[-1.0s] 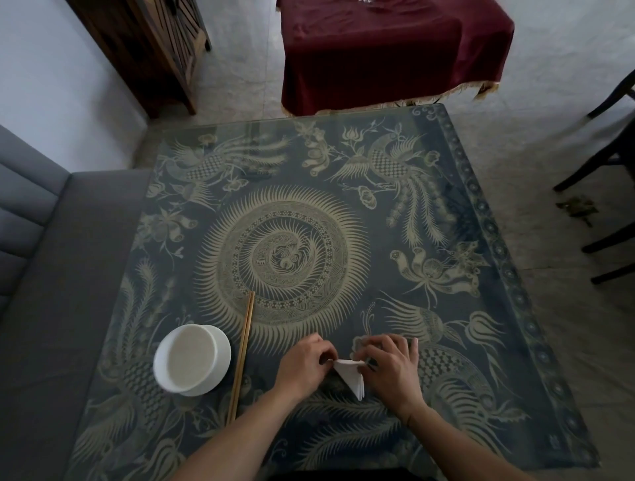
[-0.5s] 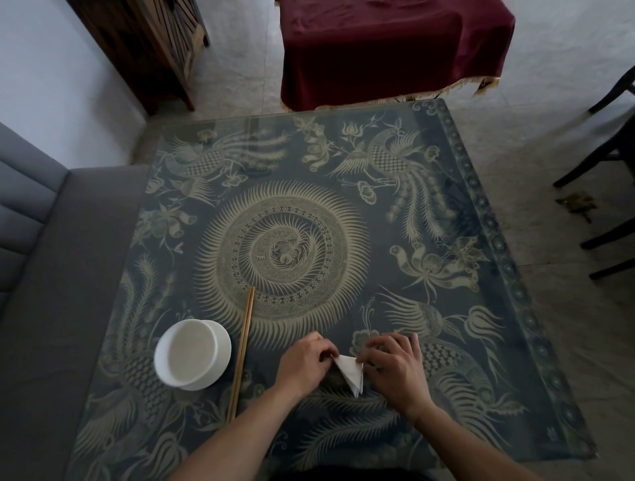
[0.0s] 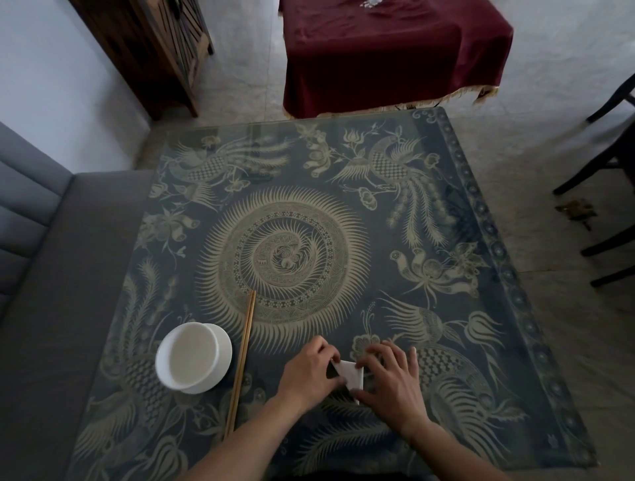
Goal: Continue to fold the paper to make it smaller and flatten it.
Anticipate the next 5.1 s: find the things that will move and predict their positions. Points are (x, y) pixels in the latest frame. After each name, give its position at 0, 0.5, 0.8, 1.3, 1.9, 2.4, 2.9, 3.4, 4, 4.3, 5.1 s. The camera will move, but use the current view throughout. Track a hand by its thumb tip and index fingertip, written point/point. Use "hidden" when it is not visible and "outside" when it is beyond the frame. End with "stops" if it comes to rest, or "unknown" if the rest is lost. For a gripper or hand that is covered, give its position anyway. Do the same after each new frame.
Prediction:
left hand: (346, 376)/(336, 360) (343, 379)/(343, 365) (339, 389)/(346, 368) (340, 402)/(347, 368) (338, 404)/(344, 366) (341, 402)/(344, 367) (327, 408)/(329, 376) (341, 409)/(346, 366) stops
right hand: (354, 401)/(360, 370) (355, 392)/(361, 356) (366, 389)/(362, 362) (362, 407)/(364, 364) (356, 406)/(359, 361) (355, 405)/(358, 363) (355, 409)/(361, 362) (355, 407)/(358, 369) (363, 398)/(370, 366) (378, 421)/(380, 385) (353, 414)/(362, 373)

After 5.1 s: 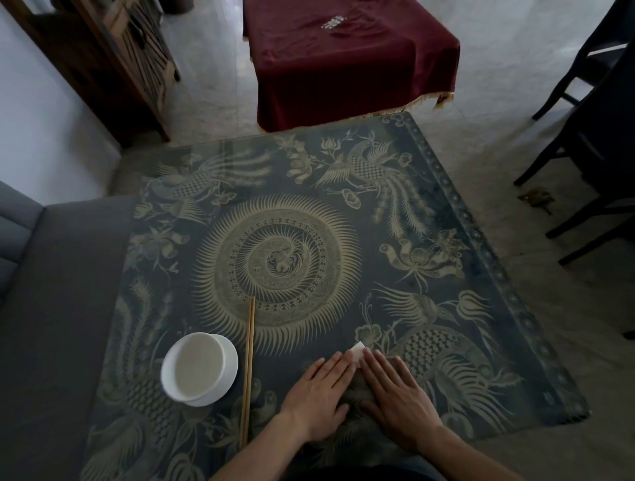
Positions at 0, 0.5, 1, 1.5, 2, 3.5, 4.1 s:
white folded paper napkin: (357, 354) (359, 352) (357, 354) (354, 356) (353, 357) (317, 353) (280, 361)
left hand: (349, 400)/(354, 357) (357, 390)/(355, 344) (366, 386)/(364, 345) (337, 406)/(336, 368) (335, 374)/(340, 357) (314, 366)/(312, 361) (275, 373)/(271, 373)
right hand: (365, 402)/(368, 362) (360, 397)/(366, 355) (360, 397)/(364, 356) (356, 401)/(364, 357) (356, 358)/(352, 339) (324, 353)/(328, 353) (292, 366)/(292, 358)

